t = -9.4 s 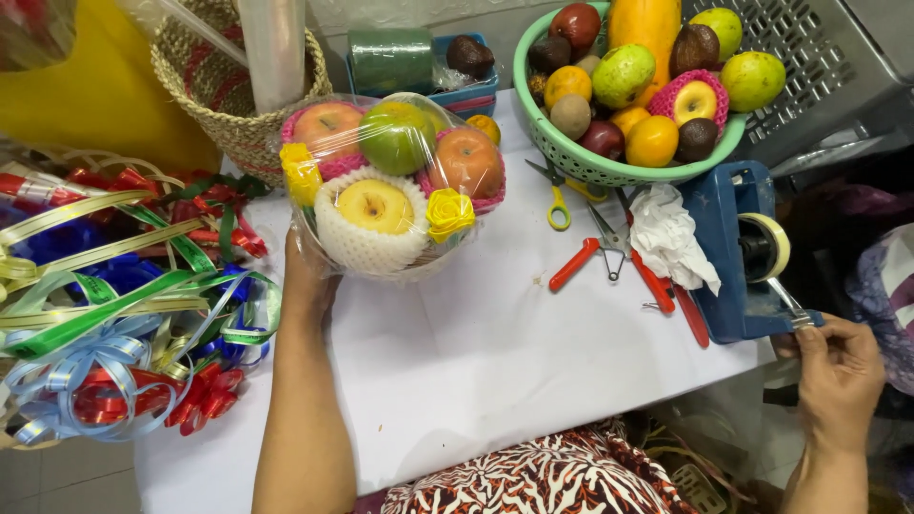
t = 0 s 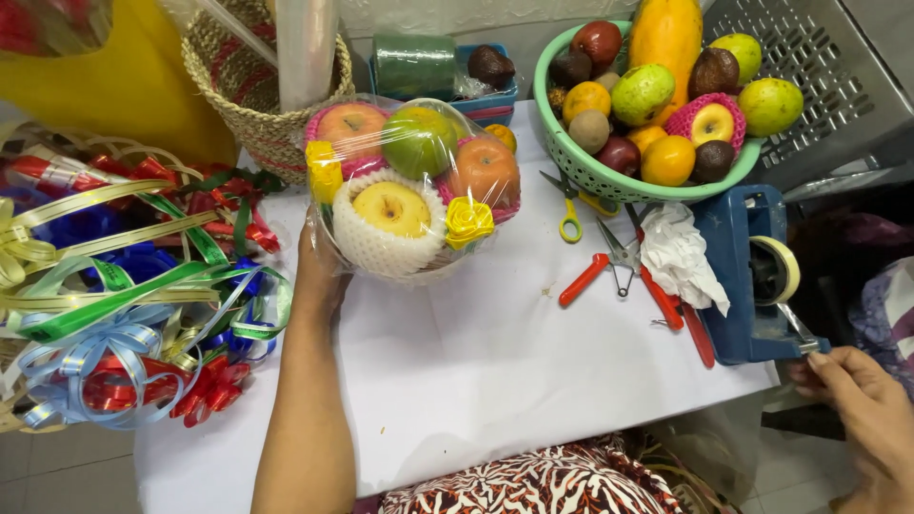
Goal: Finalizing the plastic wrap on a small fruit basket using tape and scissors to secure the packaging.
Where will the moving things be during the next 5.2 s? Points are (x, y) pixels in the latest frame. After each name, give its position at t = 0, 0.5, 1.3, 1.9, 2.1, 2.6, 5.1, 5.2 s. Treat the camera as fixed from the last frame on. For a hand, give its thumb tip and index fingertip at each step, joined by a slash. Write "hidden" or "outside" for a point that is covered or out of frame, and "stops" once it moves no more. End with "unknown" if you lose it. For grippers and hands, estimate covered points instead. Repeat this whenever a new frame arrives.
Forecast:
strip of clear tape: (808, 347) (810, 348) (606, 247) hidden hidden hidden hidden hidden
right hand: (814, 353)/(809, 369) (815, 356)/(822, 363) (619, 254)/(618, 243) (515, 212)/(518, 187) (498, 207)/(502, 184) (486, 211)/(487, 197) outside/(858, 456) (873, 466)/(799, 459)

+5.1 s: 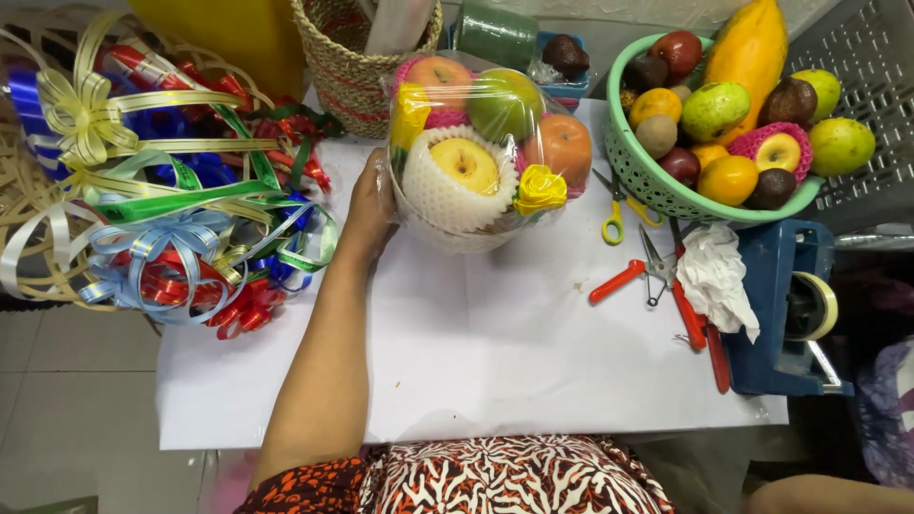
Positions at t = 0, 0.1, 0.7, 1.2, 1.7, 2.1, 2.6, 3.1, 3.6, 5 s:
yellow packet of stationery tape: hidden hidden (375, 364) (317, 252) (293, 210) (279, 219) (328, 189) (280, 212) (298, 207) (298, 207)
left hand: (389, 150)/(414, 158) (391, 150)/(417, 161) (388, 152)/(411, 162) (388, 157)/(407, 159) (388, 156)/(405, 162) (392, 158)/(402, 161) (398, 161)/(409, 163) (394, 198)/(404, 199) (391, 218)/(401, 217) (396, 221)/(407, 217)
right hand: outside/(874, 499) (893, 507)/(814, 489) (434, 357)/(424, 334) (359, 292)/(347, 256) (301, 292)/(278, 217) (292, 277)/(296, 248) (345, 221)/(356, 230) (295, 270)/(289, 217) (404, 303)/(393, 290) (528, 240)/(545, 196)

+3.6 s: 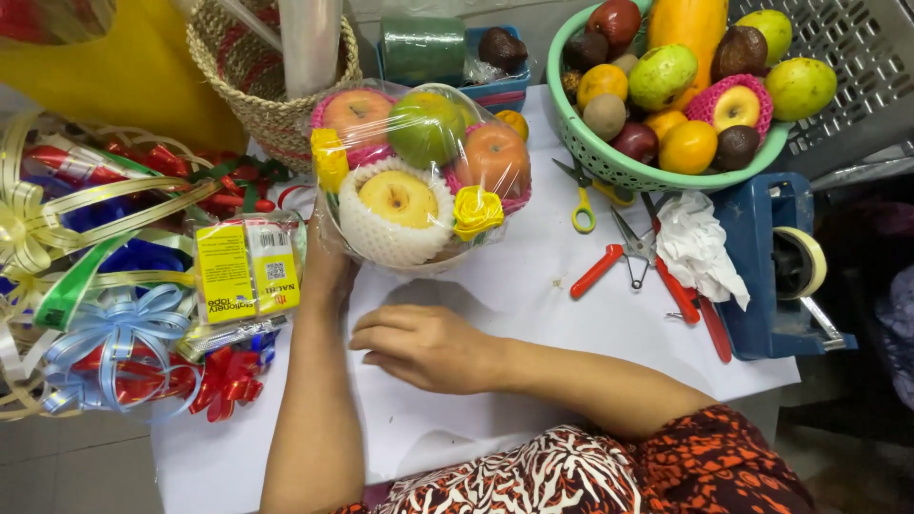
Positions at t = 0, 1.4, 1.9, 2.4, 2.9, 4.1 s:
right hand: (363, 355)/(349, 344) (488, 255)/(498, 207) (496, 247)/(499, 200) (500, 241)/(501, 195) (502, 233)/(493, 190) (471, 265)/(485, 194)

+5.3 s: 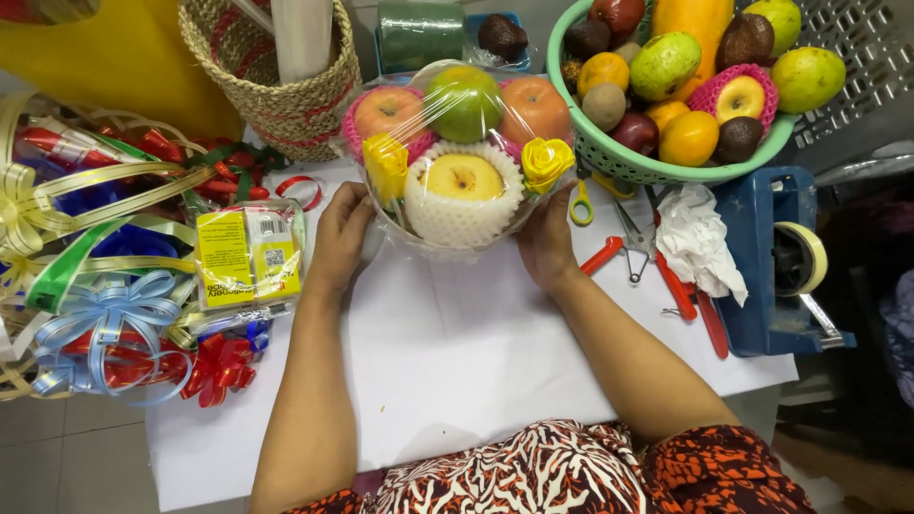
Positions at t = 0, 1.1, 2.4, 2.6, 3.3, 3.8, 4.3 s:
small plastic-wrapped fruit basket: (457, 157) (457, 153) (458, 151) (458, 150) (463, 149) stops
left hand: (373, 195)/(380, 195) (364, 197)/(371, 194) (374, 199)/(386, 186) (374, 196)/(386, 182) stops

